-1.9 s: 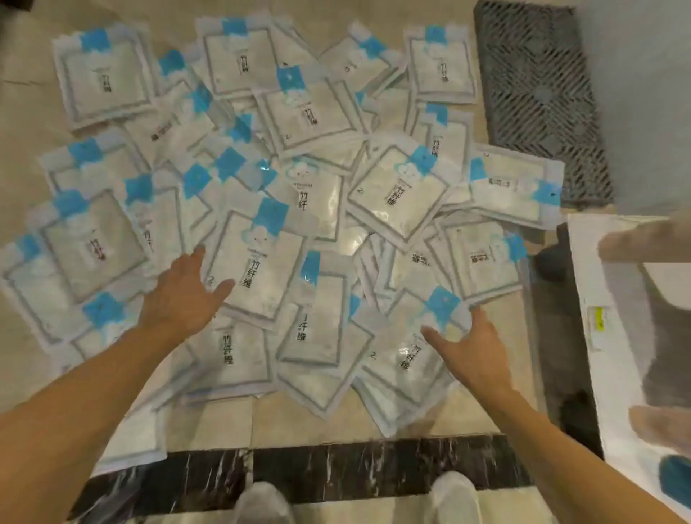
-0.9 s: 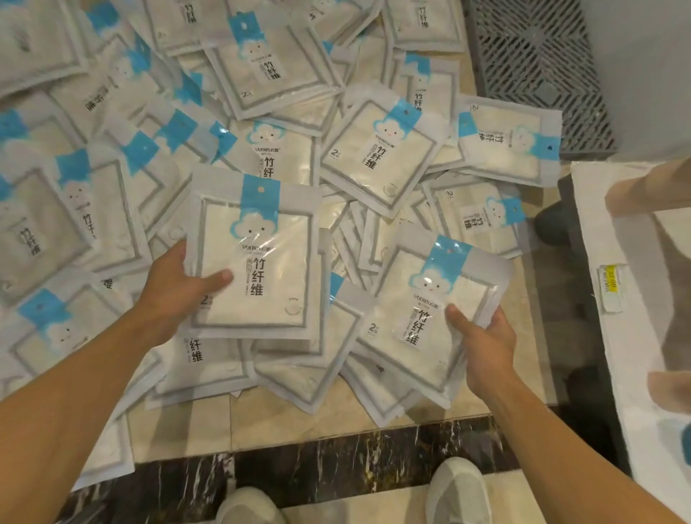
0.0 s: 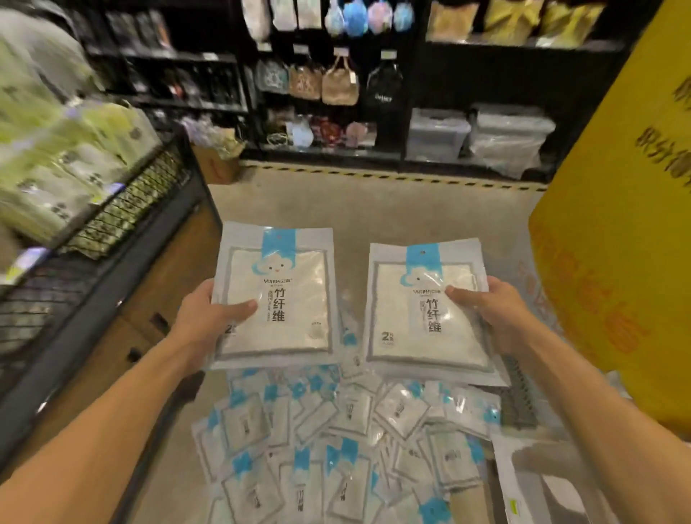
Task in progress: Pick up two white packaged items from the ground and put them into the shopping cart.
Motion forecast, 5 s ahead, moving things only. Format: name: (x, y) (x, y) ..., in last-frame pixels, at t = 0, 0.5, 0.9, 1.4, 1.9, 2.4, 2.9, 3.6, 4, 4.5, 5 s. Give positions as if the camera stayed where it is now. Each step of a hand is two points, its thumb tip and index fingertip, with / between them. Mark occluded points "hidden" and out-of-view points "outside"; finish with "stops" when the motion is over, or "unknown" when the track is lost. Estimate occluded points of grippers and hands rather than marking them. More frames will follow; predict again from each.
white cloth packet with blue tab: (278, 299) outside hidden hidden hidden hidden outside outside outside stops
white cloth packet with blue tab: (430, 313) (51, 73) hidden hidden hidden outside outside outside outside stops
left hand: (259, 309)/(246, 288) outside unknown
right hand: (445, 297)/(451, 287) (99, 32)/(133, 14) unknown

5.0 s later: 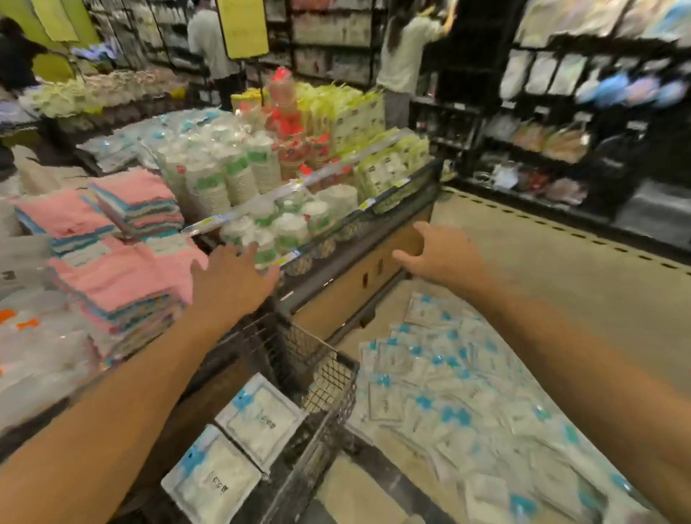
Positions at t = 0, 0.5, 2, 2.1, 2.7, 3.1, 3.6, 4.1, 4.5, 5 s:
white cloth packet with blue tab: hidden (388, 403) (388, 403) (388, 403) (386, 402) (392, 402) (417, 332) (398, 218) (315, 219) (195, 382)
white cloth packet with blue tab: hidden (421, 423) (421, 423) (421, 423) (424, 423) (433, 424) (475, 350) (474, 219) (402, 200) (307, 277)
left hand: (278, 263)/(254, 244) (504, 276)/(477, 248) (404, 377)/(395, 363) (399, 385)/(390, 371) (385, 407)/(361, 395) (388, 404)/(382, 398) (410, 331)/(407, 323) (394, 220)/(382, 215) (293, 234)/(278, 221) (159, 416)/(126, 404)
right hand: (389, 250)/(414, 225) (650, 313)/(679, 291) (464, 397)/(480, 393) (454, 406)/(470, 401) (425, 426)/(448, 428) (440, 424)/(444, 419) (486, 346)/(486, 341) (489, 213)/(486, 210) (414, 185)/(405, 180) (312, 257)/(299, 251)

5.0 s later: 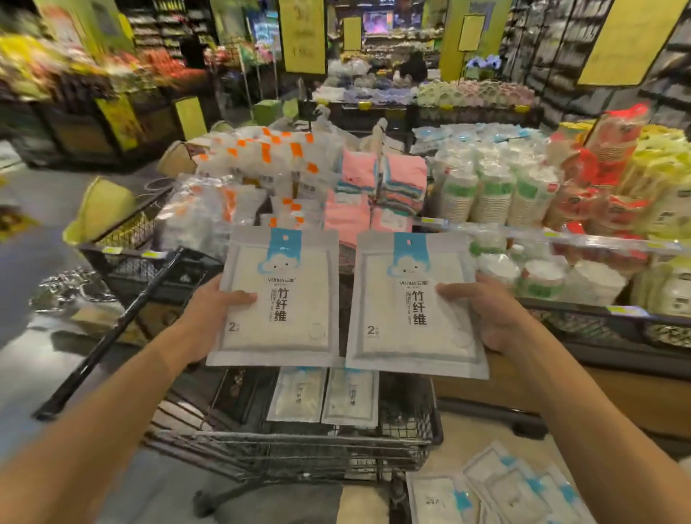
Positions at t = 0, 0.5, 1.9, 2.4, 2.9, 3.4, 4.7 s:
white cloth packet with blue tab: (279, 299) (257, 312) (300, 384) (296, 380) stops
white cloth packet with blue tab: (416, 305) (363, 319) (347, 388) stops
left hand: (257, 301)/(255, 282) (244, 319)/(244, 307) (293, 388)/(283, 371) (290, 315)/(280, 300) (290, 209)/(276, 197) (378, 180)/(372, 166) outside
right hand: (435, 293)/(434, 280) (379, 312)/(384, 305) (356, 384)/(376, 376) (344, 323)/(360, 312) (348, 221)/(370, 207) (464, 215)/(510, 210) outside

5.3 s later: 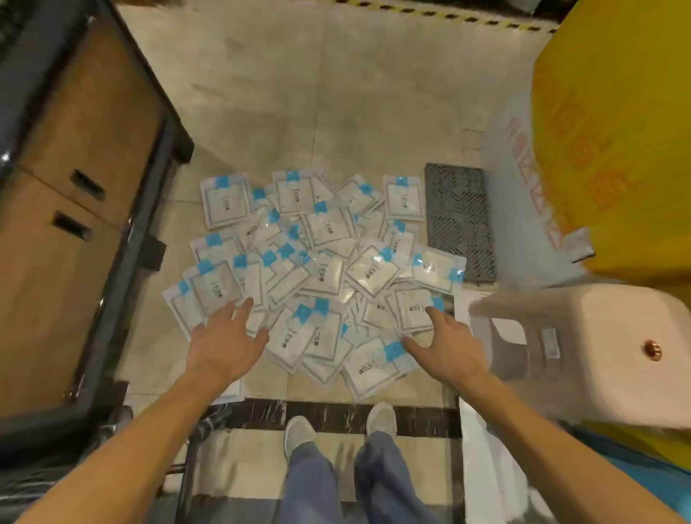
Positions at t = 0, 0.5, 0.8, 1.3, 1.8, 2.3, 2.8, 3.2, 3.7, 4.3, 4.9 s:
white cloth packet with blue tab: (292, 335) (292, 335) (292, 335) (290, 338) (262, 315) (6, 234) hidden hidden hidden hidden hidden
white cloth packet with blue tab: (325, 333) (325, 333) (325, 333) (332, 329) (338, 306) (249, 174) hidden hidden hidden hidden outside
left hand: (266, 324)/(248, 294) (280, 337)/(267, 320) (288, 334)/(269, 317) (288, 341)/(280, 337) (255, 321)/(250, 311) (8, 258)/(0, 226) unknown
right hand: (400, 337)/(424, 313) (332, 330)/(353, 313) (320, 331)/(345, 322) (333, 330)/(346, 326) (346, 298)/(349, 298) (275, 155)/(267, 151) unknown

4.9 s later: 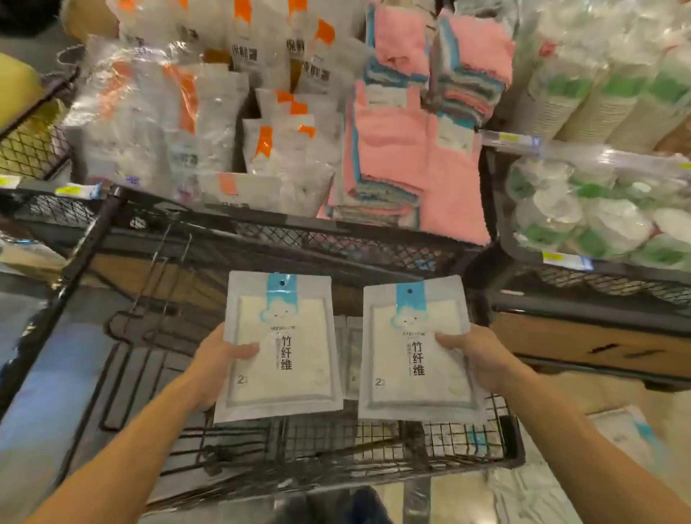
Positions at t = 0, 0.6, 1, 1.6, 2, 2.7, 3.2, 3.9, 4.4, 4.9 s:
white cloth packet with blue tab: (281, 348) (312, 342) (316, 349) stops
white cloth packet with blue tab: (417, 351) (379, 361) stops
left hand: (260, 352)/(257, 331) (306, 355)/(300, 345) (301, 360)/(288, 347) (315, 323)/(303, 305) (327, 240)/(309, 215) (494, 41)/(446, 3) outside unknown
right hand: (433, 337)/(432, 327) (386, 354)/(395, 353) (388, 357)/(405, 358) (385, 333)/(404, 314) (407, 262)/(429, 237) outside unknown

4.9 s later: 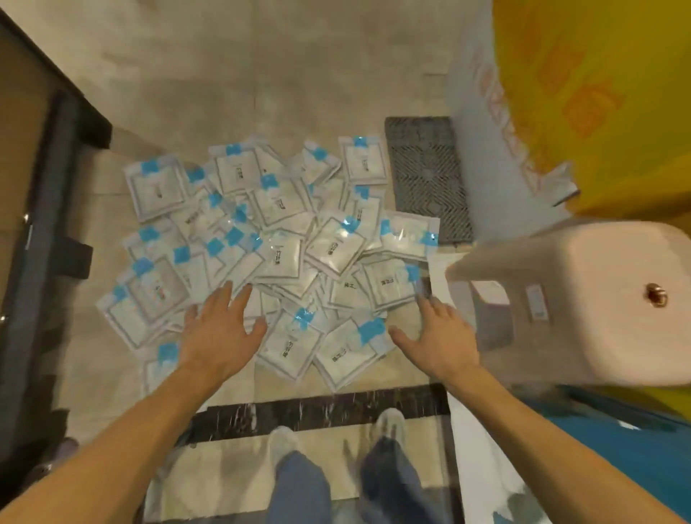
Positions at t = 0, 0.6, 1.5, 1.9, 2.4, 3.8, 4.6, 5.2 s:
white cloth packet with blue tab: (292, 340) (292, 340) (292, 333) (251, 290) outside hidden hidden outside
white cloth packet with blue tab: (351, 349) (351, 349) (360, 345) (357, 291) (127, 56) hidden hidden outside
left hand: (262, 314)/(244, 281) (289, 344)/(272, 324) (280, 337)/(278, 327) (237, 290)/(225, 274) outside unknown
right hand: (389, 326)/(416, 294) (354, 353)/(383, 346) (372, 346)/(375, 338) (374, 279)/(375, 272) outside unknown

